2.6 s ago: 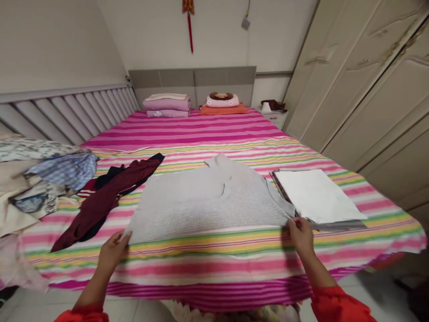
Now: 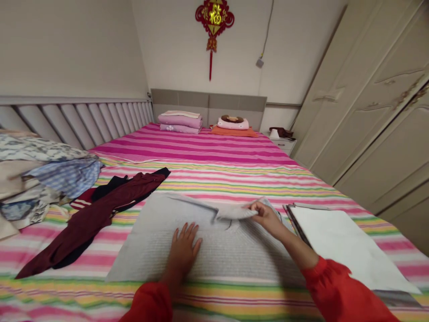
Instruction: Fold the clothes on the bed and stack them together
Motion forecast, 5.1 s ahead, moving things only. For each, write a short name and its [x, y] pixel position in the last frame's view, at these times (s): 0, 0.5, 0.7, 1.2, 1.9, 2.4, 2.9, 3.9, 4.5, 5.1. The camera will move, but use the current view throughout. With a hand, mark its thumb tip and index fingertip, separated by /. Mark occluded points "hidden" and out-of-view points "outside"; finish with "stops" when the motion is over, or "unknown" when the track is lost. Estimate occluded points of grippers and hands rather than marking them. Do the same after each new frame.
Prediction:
light gray ribbed shirt: [218, 243] [219, 246] [221, 247] [226, 244] [228, 245] [228, 244] [228, 241] [221, 244] stops
left hand: [198, 239]/[199, 227] [198, 239]/[198, 226] [197, 235]/[190, 222] [157, 208]/[153, 202] [146, 219]/[146, 213] [142, 222]/[136, 216] [142, 208]/[141, 209] [181, 227]/[180, 217] stops
right hand: [247, 215]/[254, 213] [262, 246]/[269, 247] [264, 251]/[263, 242] [261, 253]/[255, 248] [268, 247]/[264, 244] unknown

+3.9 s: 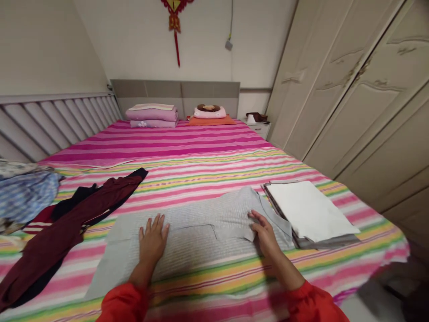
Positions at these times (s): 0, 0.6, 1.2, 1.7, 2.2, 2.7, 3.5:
left hand: [166, 227]/[164, 216] [165, 226]/[164, 216] [164, 226]/[162, 216] [164, 226]/[162, 216] [165, 227]/[164, 217] [176, 223]/[174, 213] [98, 247]/[103, 252]
right hand: [253, 224]/[250, 210] [222, 241]/[215, 232] [235, 224]/[232, 222] [239, 199]/[241, 192] [229, 210]/[232, 201] [233, 207]/[235, 199] [233, 207]/[235, 199]

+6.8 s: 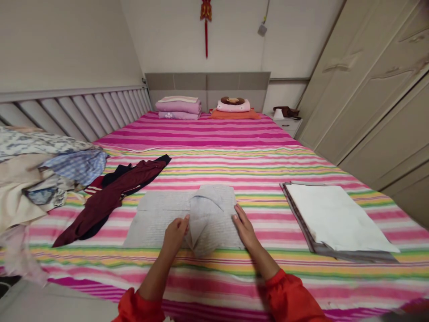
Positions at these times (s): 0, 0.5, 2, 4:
light gray ribbed shirt: [191, 219] [190, 217] [204, 224] [190, 218]
left hand: [192, 216]/[190, 232] [217, 244]/[217, 237] [237, 191]/[229, 189] [227, 253]/[215, 224]
right hand: [232, 216]/[231, 205] [234, 217]/[233, 206] [231, 221]/[239, 206] [228, 204]/[227, 206]

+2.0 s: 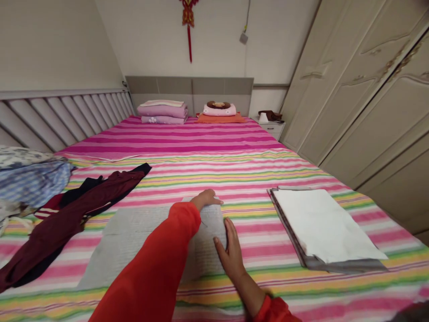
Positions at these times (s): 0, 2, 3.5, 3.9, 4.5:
light gray ribbed shirt: [188, 243] [170, 239] [160, 258] [154, 261] [153, 260]
left hand: [224, 202]/[215, 199] [213, 278]/[199, 243] [147, 270]/[162, 251] unknown
right hand: [217, 239]/[226, 219] [212, 219]/[211, 221] [167, 246]/[168, 228] [168, 271]/[168, 245] [166, 246]/[162, 228]

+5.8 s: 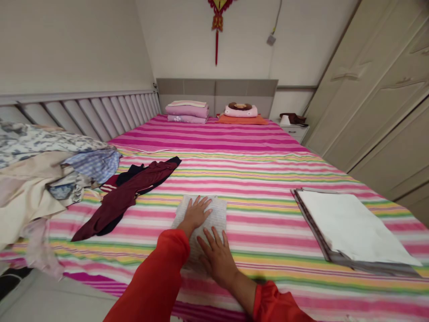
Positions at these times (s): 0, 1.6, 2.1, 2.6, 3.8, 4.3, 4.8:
light gray ribbed shirt: [202, 227] [199, 234] [233, 247] [294, 234] [347, 225] [346, 223] hidden
left hand: [210, 210]/[211, 201] [177, 226]/[172, 221] [198, 227]/[200, 225] [209, 220]/[206, 214] stops
right hand: [204, 258]/[197, 240] [208, 234]/[204, 230] [255, 250]/[247, 244] [313, 228]/[299, 217] [365, 208]/[364, 210] [356, 202]/[356, 199] unknown

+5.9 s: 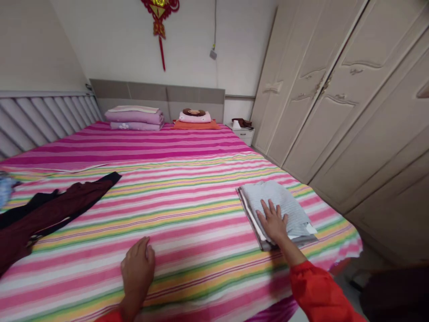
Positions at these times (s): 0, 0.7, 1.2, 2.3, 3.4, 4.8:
maroon shirt: [50, 213] [50, 213] [50, 213] [154, 244] [172, 282] [166, 277]
left hand: [149, 246]/[150, 238] [108, 253]/[110, 241] [14, 269]/[0, 261] [146, 282]/[136, 276] outside [140, 272]/[142, 259]
right hand: [260, 211]/[263, 201] [191, 254]/[196, 238] [192, 252]/[197, 237] [179, 287]/[183, 262] [236, 285]/[236, 288] [179, 319]/[184, 309]

